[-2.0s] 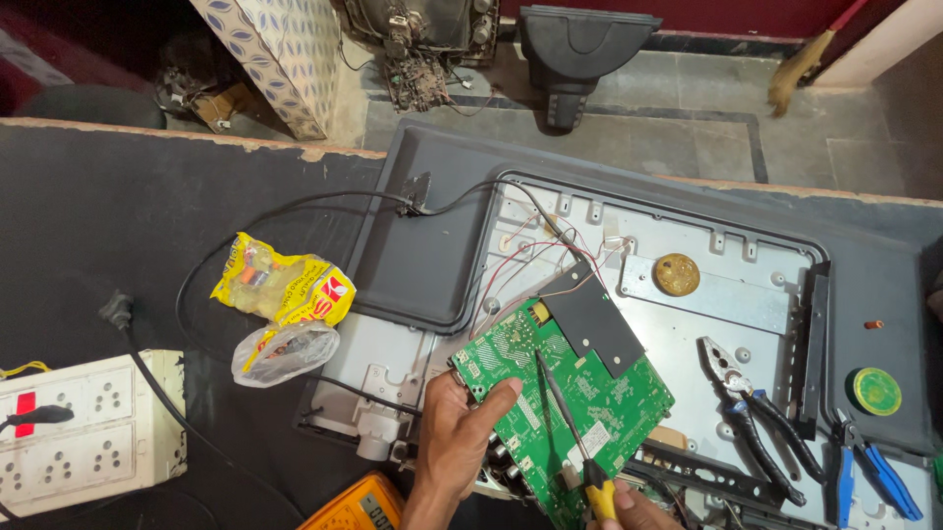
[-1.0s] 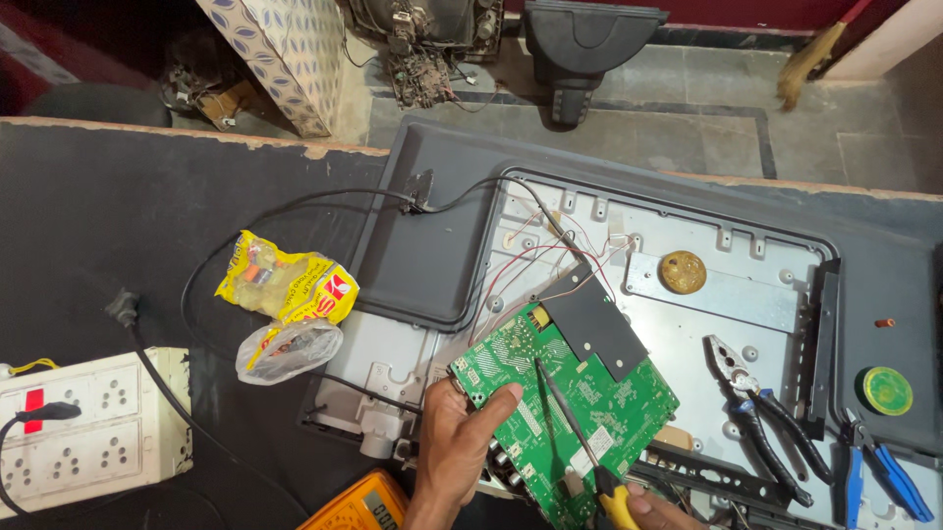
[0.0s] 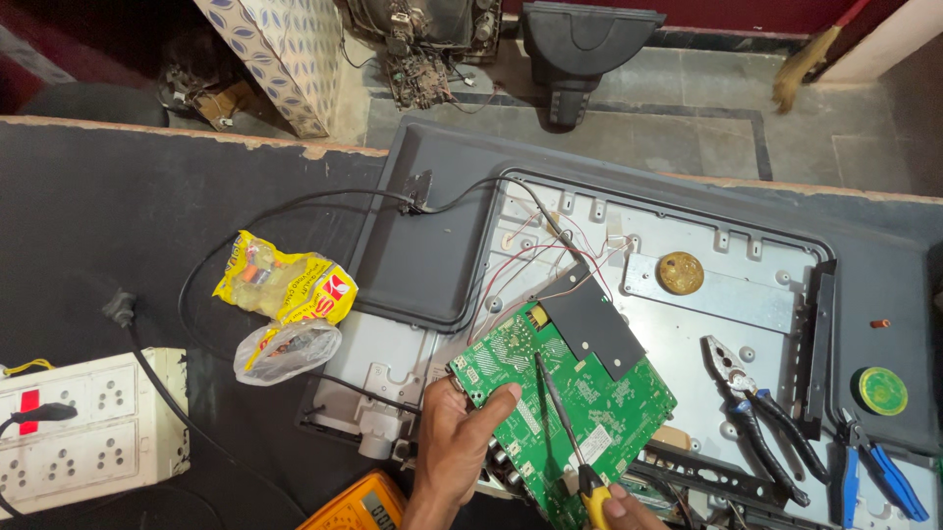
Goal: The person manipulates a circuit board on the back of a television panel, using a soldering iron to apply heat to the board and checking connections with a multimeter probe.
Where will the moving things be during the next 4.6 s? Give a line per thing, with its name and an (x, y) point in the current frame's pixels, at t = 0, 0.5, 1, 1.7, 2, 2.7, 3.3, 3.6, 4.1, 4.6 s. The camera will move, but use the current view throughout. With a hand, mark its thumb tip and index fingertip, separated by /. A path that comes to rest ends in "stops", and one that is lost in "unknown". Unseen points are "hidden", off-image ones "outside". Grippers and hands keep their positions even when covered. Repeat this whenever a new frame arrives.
yellow-handled soldering iron: (595, 495) (623, 470) (628, 471) (620, 481) (612, 485) (601, 485) (607, 478) (633, 458) (651, 455) (631, 478)
right hand: (603, 496)/(596, 484) (637, 511)/(644, 474) (654, 499)/(648, 472) (644, 499)/(642, 476) (616, 511)/(616, 477) (623, 507)/(618, 488) (622, 497)/(624, 469) (647, 494)/(670, 467) (666, 494)/(690, 470) (665, 505)/(651, 480)

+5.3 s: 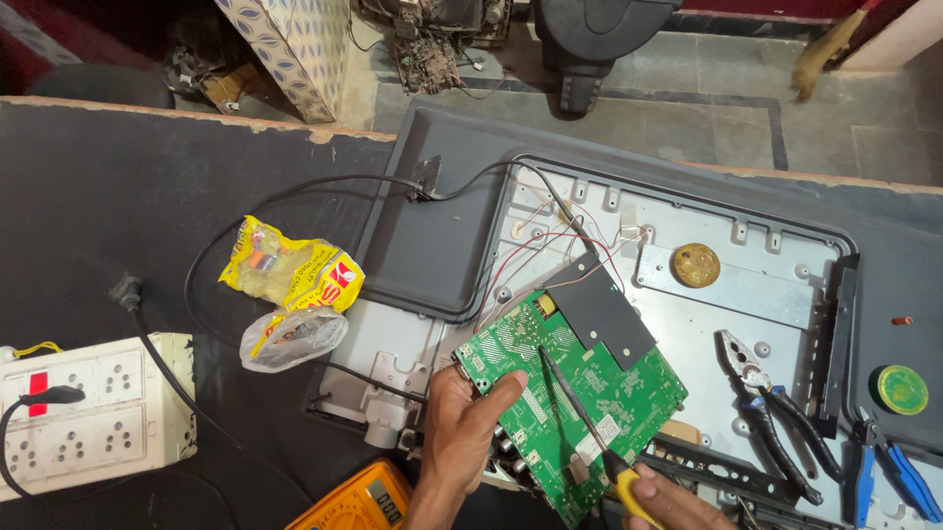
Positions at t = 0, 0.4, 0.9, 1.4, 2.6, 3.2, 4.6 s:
green circuit board: (572, 386) (569, 384) (565, 383) (567, 386) (569, 386) (581, 397) (741, 311)
yellow-handled soldering iron: (626, 480) (625, 479) (637, 462) (651, 396) (677, 403) (747, 417) outside
left hand: (522, 379)/(527, 367) (520, 379)/(525, 370) (519, 378)/(522, 375) (518, 381)/(526, 371) (521, 381)/(529, 363) (542, 393)/(548, 375) (660, 393)/(653, 334)
right hand: (642, 516)/(635, 483) (646, 512)/(641, 476) (653, 520)/(642, 476) (674, 418)/(663, 402) (703, 424)/(710, 399) (768, 462)/(751, 437) (908, 359)/outside

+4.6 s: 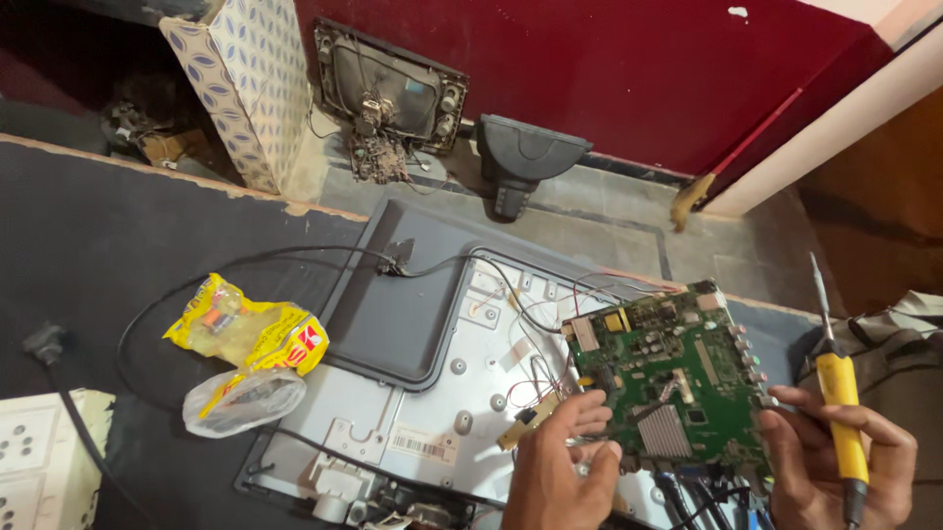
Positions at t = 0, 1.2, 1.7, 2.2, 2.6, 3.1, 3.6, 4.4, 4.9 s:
green circuit board: (666, 380) (674, 397) (565, 422) (521, 432) (512, 438) (516, 440) stops
yellow-handled soldering iron: (835, 372) (837, 408) (568, 499) (631, 483) (735, 406) (718, 397) (703, 401) (628, 453) (628, 454)
left hand: (610, 447)/(601, 397) (668, 365)/(641, 349) (504, 388)/(538, 391) (449, 394)/(473, 415) (433, 405)/(457, 423) (438, 408)/(473, 410) (443, 416)/(474, 419) stops
right hand: (779, 421)/(830, 425) (779, 469)/(800, 439) (725, 504)/(740, 479) (725, 517)/(710, 491) (785, 417)/(761, 408) (760, 403)/(744, 401) (763, 413)/(731, 409) (686, 439)/(671, 450) (684, 442)/(671, 452)

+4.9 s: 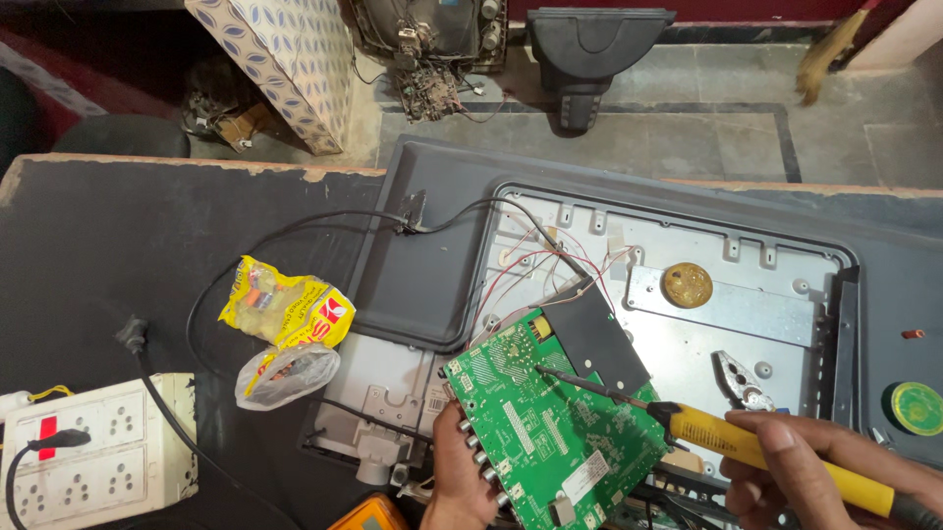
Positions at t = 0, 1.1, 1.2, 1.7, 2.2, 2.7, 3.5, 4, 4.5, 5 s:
yellow-handled soldering iron: (690, 424) (694, 392) (693, 395) (692, 398) (695, 399) (697, 394) (698, 395) (699, 393) (706, 363) (698, 330)
right hand: (765, 412)/(751, 419) (733, 378)/(743, 392) (731, 381)/(742, 393) (731, 386)/(745, 398) (737, 388)/(738, 397) (737, 389)/(737, 393) (742, 390)/(734, 394) (747, 390)/(739, 394) (750, 339)/(734, 344) (737, 295)/(720, 308)

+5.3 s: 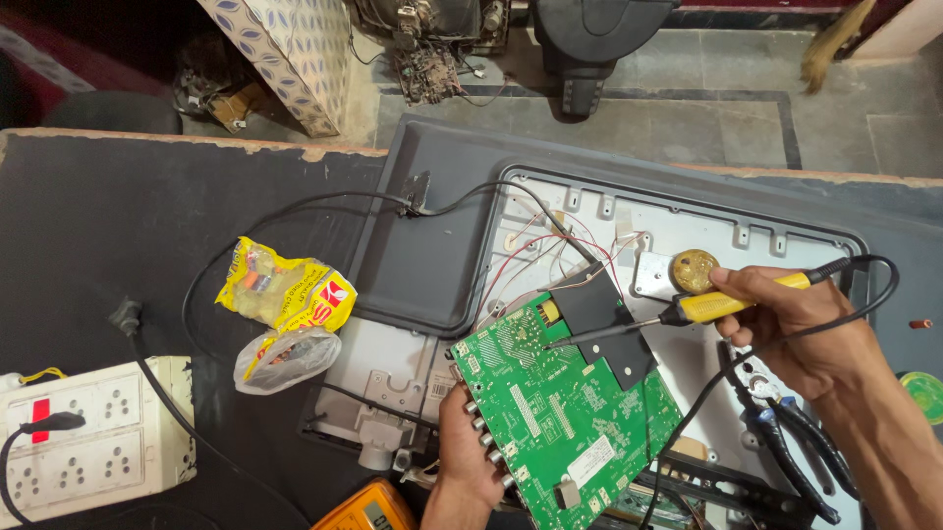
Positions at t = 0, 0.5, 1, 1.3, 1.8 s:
yellow-handled soldering iron: (697, 309) (680, 290) (673, 278) (656, 253) (633, 233)
left hand: (479, 371)/(507, 378) (469, 363)/(511, 362) (428, 355)/(508, 336) (431, 350)/(509, 328) (435, 349)/(507, 332)
right hand: (729, 272)/(712, 287) (703, 255)/(687, 266) (689, 257)/(684, 260) (663, 229)/(660, 234) (631, 207)/(642, 212)

